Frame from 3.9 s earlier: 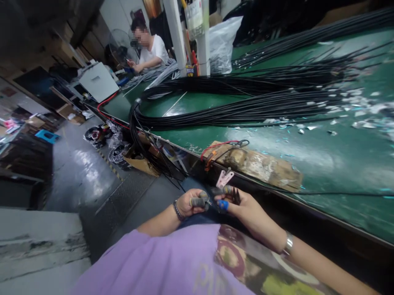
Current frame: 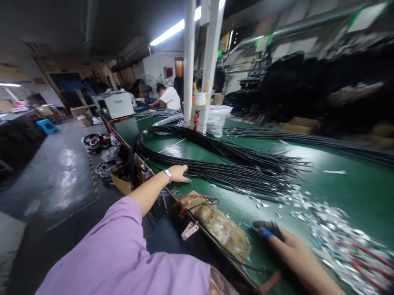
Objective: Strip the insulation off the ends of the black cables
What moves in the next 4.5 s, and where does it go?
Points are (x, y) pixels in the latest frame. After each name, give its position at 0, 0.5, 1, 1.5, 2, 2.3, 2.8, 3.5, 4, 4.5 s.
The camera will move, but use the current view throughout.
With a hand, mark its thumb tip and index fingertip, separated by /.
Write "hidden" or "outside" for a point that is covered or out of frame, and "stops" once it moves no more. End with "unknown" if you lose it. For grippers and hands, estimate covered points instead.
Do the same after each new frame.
small black snips with red strap: hidden (270, 227) (240, 210) (297, 199) (294, 219) (297, 213) (312, 226) (310, 230) (285, 222) (291, 229)
pair of black cables: hidden (219, 154) (203, 155) (207, 169) (211, 174) (250, 196) (274, 203) (268, 209) (263, 199) (274, 209)
left hand: (189, 182)/(186, 174) (212, 157)/(210, 156) (206, 159)/(203, 166) (214, 170)/(210, 172) (215, 177)/(213, 178) (242, 196)/(239, 195) (286, 209)/(271, 212) (284, 218)/(270, 221) (271, 205)/(266, 206) (260, 207)/(269, 207)

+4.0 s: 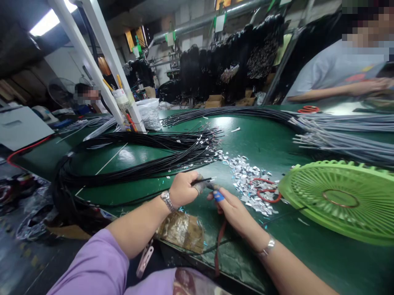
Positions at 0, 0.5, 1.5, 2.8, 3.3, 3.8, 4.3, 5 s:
small black snips with red strap: (217, 193) (220, 200) (220, 201) (227, 197) (223, 194) (229, 188) (229, 190) (228, 191)
pair of black cables: (199, 181) (207, 187) (208, 187) (203, 183) (203, 193) (202, 180) (205, 184) (202, 182)
left hand: (205, 184)/(203, 186) (198, 191)/(204, 187) (199, 193)/(205, 188) (214, 187)/(206, 194) (211, 200)/(203, 203) (211, 185)/(204, 187) (215, 190)/(206, 193) (215, 183)/(204, 192)
right hand: (212, 190)/(208, 199) (213, 193)/(215, 202) (212, 194)/(213, 200) (224, 196)/(213, 188) (211, 194)/(218, 201) (213, 192)/(216, 189) (212, 189)/(217, 191) (211, 189)/(213, 190)

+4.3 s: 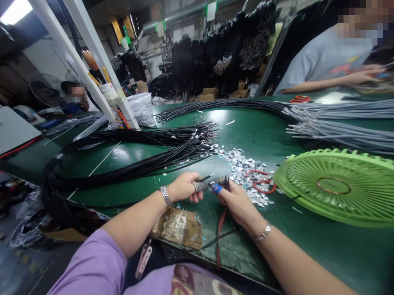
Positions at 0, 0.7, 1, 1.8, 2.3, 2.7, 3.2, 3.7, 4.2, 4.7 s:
small black snips with red strap: (226, 184) (225, 186) (225, 189) (227, 187) (224, 190) (220, 186) (217, 186) (217, 186) (225, 184) (225, 187)
pair of black cables: (201, 180) (199, 178) (201, 185) (201, 183) (199, 177) (197, 173) (198, 178) (198, 179) (200, 178) (202, 189)
left hand: (212, 186)/(203, 189) (211, 179)/(201, 188) (212, 194)/(203, 197) (203, 188)/(199, 190) (208, 183)/(201, 186) (205, 178)/(200, 182) (205, 182)/(199, 185) (204, 182)/(198, 186) (212, 183)/(202, 184) (213, 200)/(203, 194)
right hand: (208, 185)/(214, 187) (208, 185)/(210, 185) (208, 188)/(208, 189) (208, 186)/(212, 190) (207, 190)/(211, 193) (214, 186)/(209, 181) (212, 187)/(208, 186) (213, 187)/(211, 190) (209, 184)/(208, 182) (211, 195)/(214, 193)

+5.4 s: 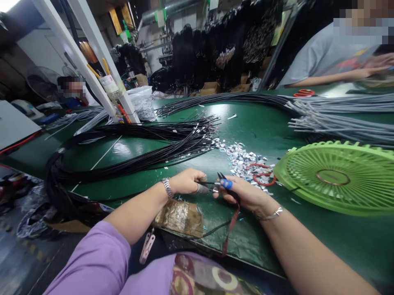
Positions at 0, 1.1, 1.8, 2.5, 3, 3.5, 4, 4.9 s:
small black snips with red strap: (224, 181) (222, 186) (229, 177) (223, 184) (221, 180) (214, 187) (220, 177) (225, 178)
pair of black cables: (204, 183) (204, 186) (204, 182) (203, 180) (200, 176) (200, 172) (199, 167) (201, 171)
left hand: (209, 193)/(201, 189) (211, 198)/(201, 193) (209, 192)/(199, 188) (208, 187)/(198, 185) (203, 179)/(198, 181) (210, 175)/(202, 179) (208, 171)/(202, 175) (212, 177)/(203, 180)
right hand: (217, 181)/(217, 191) (212, 194)/(218, 197) (216, 185)/(221, 184) (219, 186)/(219, 188) (213, 175)/(211, 182) (207, 184)/(212, 193) (215, 178)/(211, 174) (213, 179)/(210, 170)

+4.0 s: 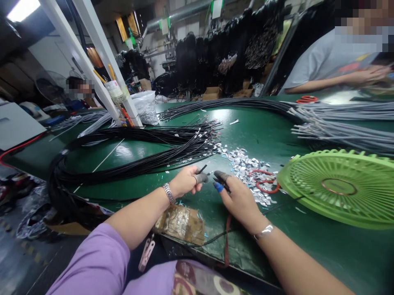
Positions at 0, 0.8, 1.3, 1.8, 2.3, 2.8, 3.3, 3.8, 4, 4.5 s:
small black snips with red strap: (222, 183) (227, 184) (226, 182) (229, 179) (219, 183) (218, 182) (230, 181) (223, 183) (221, 182) (217, 186)
pair of black cables: (201, 172) (202, 176) (204, 179) (196, 168) (195, 170) (196, 171) (200, 173) (205, 182) (201, 173) (200, 175)
left hand: (210, 176)/(204, 180) (214, 183)/(205, 185) (211, 185)/(208, 179) (206, 171)/(200, 176) (204, 177)/(200, 175) (204, 177)/(201, 176) (212, 178)/(205, 181) (217, 189)/(206, 191) (214, 180)/(203, 178) (202, 178)/(201, 178)
right hand: (217, 183)/(213, 179) (215, 184)/(212, 175) (212, 183)/(217, 185) (222, 177)/(217, 175) (215, 184)/(212, 182) (218, 184)/(215, 188) (213, 180)/(215, 183) (210, 184)/(213, 185) (214, 180)/(211, 186) (212, 182)/(211, 193)

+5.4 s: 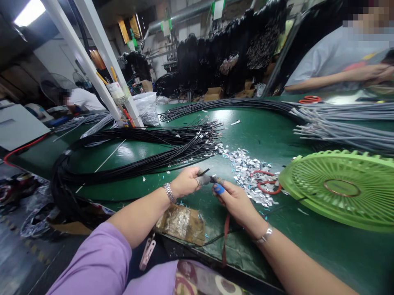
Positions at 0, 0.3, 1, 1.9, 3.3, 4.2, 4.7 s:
small black snips with red strap: (217, 186) (220, 183) (230, 181) (241, 177) (220, 181) stops
pair of black cables: (201, 175) (201, 174) (203, 180) (204, 184) (198, 169) (200, 172) (200, 172)
left hand: (215, 177)/(204, 182) (212, 178)/(205, 183) (214, 188)/(205, 188) (214, 192)/(206, 191) (211, 171)/(204, 179) (211, 175)/(203, 181) (212, 176)/(204, 182)
right hand: (212, 184)/(214, 195) (212, 185)/(212, 186) (218, 180)/(221, 186) (224, 180)/(225, 176) (218, 184)/(213, 180) (223, 187)/(213, 186) (220, 185)/(215, 186)

